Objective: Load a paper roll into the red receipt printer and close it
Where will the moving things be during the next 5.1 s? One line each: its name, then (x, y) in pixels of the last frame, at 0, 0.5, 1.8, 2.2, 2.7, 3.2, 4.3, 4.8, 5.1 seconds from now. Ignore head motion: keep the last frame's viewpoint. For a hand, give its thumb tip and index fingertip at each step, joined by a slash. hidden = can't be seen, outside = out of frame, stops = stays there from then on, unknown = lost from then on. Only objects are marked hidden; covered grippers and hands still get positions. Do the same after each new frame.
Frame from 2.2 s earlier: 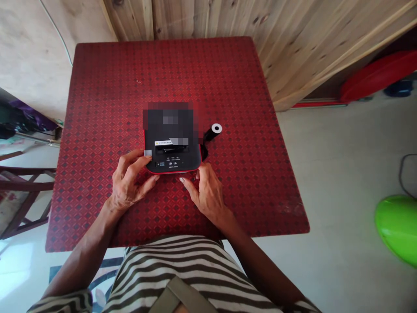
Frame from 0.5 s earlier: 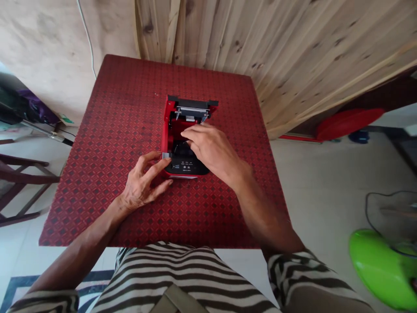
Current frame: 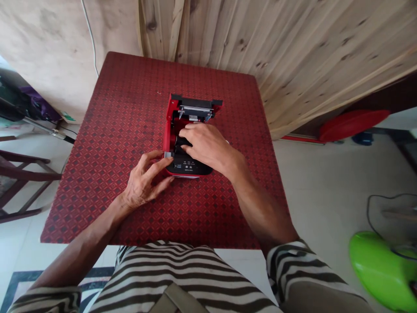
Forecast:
dark paper roll with white end: hidden (205, 145) (187, 203) stops
dark paper roll with white end: hidden hidden (237, 147) (190, 141) (183, 143) stops
left hand: (170, 177)/(171, 158) (171, 176)/(171, 158) (172, 176)/(174, 157) (170, 177)/(172, 157) (170, 178)/(173, 157) (169, 177)/(167, 152) (183, 177)/(187, 146) (184, 180)/(187, 146) (175, 179)/(170, 151)
right hand: (182, 145)/(180, 142) (199, 157)/(198, 143) (231, 153)/(231, 141) (196, 147)/(186, 138) (185, 140)/(179, 142) (182, 158)/(180, 156) (193, 161)/(184, 165) (210, 158)/(204, 153) (213, 164)/(209, 170)

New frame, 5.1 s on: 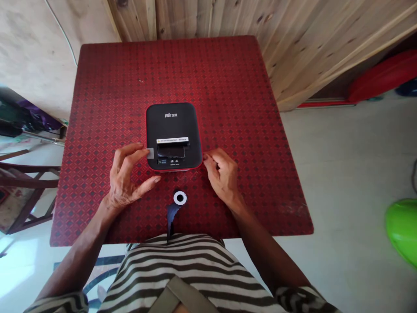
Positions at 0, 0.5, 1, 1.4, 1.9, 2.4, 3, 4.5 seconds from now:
dark paper roll with white end: (180, 199) (180, 199) (180, 199) (180, 199) (180, 199) (180, 199) (180, 199) (169, 134)
dark paper roll with white end: (169, 137) (169, 137) (169, 137) (169, 137) (169, 137) (167, 133) (215, 126) hidden
right hand: (205, 153)/(201, 160) (199, 156)/(195, 161) (199, 158)/(196, 162) (198, 158)/(196, 162) (171, 136)/(167, 136) (168, 135)/(165, 133) (210, 130)/(213, 123) (172, 131)/(167, 136)

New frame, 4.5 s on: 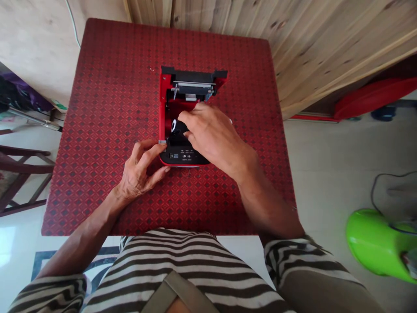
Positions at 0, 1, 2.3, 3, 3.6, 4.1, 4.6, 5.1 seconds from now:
red and black receipt printer: (189, 124) (187, 125) (184, 131) (184, 131) (184, 131) (182, 129) (183, 124) (184, 126)
left hand: (168, 168)/(165, 145) (164, 161)/(160, 128) (180, 173)/(184, 137) (170, 164)/(165, 142) (172, 164)/(162, 143) (172, 164)/(161, 145) (170, 166)/(164, 143) (169, 165)/(165, 143)
right hand: (184, 124)/(178, 129) (181, 141)/(176, 138) (194, 164)/(185, 153) (213, 163)/(202, 145) (214, 162)/(201, 146) (213, 161)/(201, 146) (190, 128)/(183, 126) (183, 117)/(174, 120)

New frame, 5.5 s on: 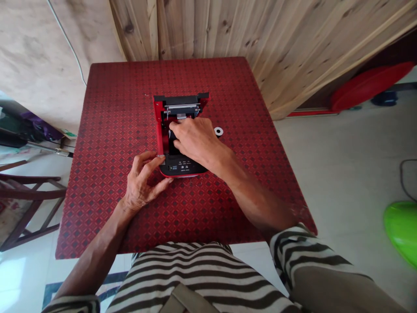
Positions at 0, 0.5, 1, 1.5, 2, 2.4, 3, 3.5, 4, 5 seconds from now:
dark paper roll with white end: (176, 136) (200, 149) (190, 200) stops
dark paper roll with white end: (218, 132) (218, 132) (218, 132) (218, 132) (250, 136) (182, 141) (179, 144) stops
left hand: (171, 177)/(164, 158) (171, 178)/(163, 157) (171, 178)/(164, 156) (171, 177)/(164, 156) (172, 178)/(165, 156) (172, 180)/(164, 158) (172, 179)/(165, 157) (172, 179)/(165, 157) (161, 146)/(154, 113) (178, 186)/(175, 149)
right hand: (179, 135)/(173, 134) (198, 160)/(195, 146) (191, 207)/(186, 194) (227, 150)/(230, 138) (247, 137)/(237, 133) (187, 150)/(178, 143) (186, 136)/(179, 143) (190, 158)/(163, 145) (183, 165)/(175, 165) (189, 165)/(180, 166)

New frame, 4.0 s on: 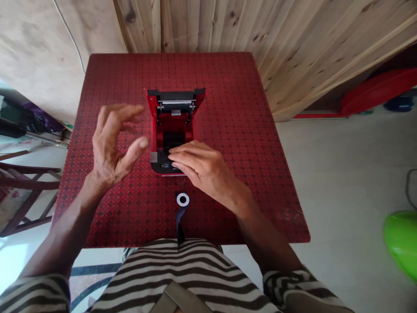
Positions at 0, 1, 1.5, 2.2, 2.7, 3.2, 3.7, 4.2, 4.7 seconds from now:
dark paper roll with white end: (173, 139) (173, 139) (173, 139) (173, 139) (173, 139) (173, 139) (173, 139) (170, 134) (194, 126)
left hand: (149, 143)/(143, 109) (169, 184)/(168, 147) (171, 182)/(171, 146) (162, 177)/(155, 155) (163, 176)/(155, 156) (164, 176)/(155, 159) (161, 176)/(154, 156) (163, 177)/(157, 152) (164, 176)/(158, 152)
right hand: (174, 163)/(166, 163) (180, 163)/(171, 165) (180, 164)/(169, 161) (197, 156)/(194, 160) (197, 156)/(194, 159) (196, 157)/(193, 160) (183, 142)/(176, 142) (173, 136)/(170, 136) (194, 133)/(194, 123)

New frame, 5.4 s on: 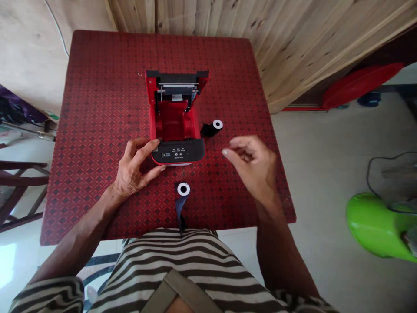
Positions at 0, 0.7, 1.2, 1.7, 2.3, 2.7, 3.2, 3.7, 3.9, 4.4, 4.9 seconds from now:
red and black receipt printer: (177, 124) (175, 124) (177, 125) (178, 125) (176, 125) (176, 130) (174, 131) stops
dark paper roll with white end: (183, 190) (199, 146) (170, 126) (171, 131) stops
left hand: (164, 166)/(157, 141) (163, 167)/(156, 141) (163, 168)/(157, 141) (163, 168)/(156, 140) (156, 144)/(144, 100) (167, 117)/(168, 86) (171, 167)/(173, 130) (173, 168)/(173, 131) (173, 168)/(169, 131) (168, 165)/(159, 140) (166, 166)/(157, 141)
right hand: (222, 149)/(226, 143) (189, 159)/(180, 136) (176, 124)/(169, 129) (170, 130)/(163, 128) (170, 142)/(169, 147) (172, 154)/(170, 153) (177, 150)/(174, 156) (174, 155)/(178, 132) (201, 152)/(210, 129) (185, 164)/(198, 137) (186, 164)/(199, 137)

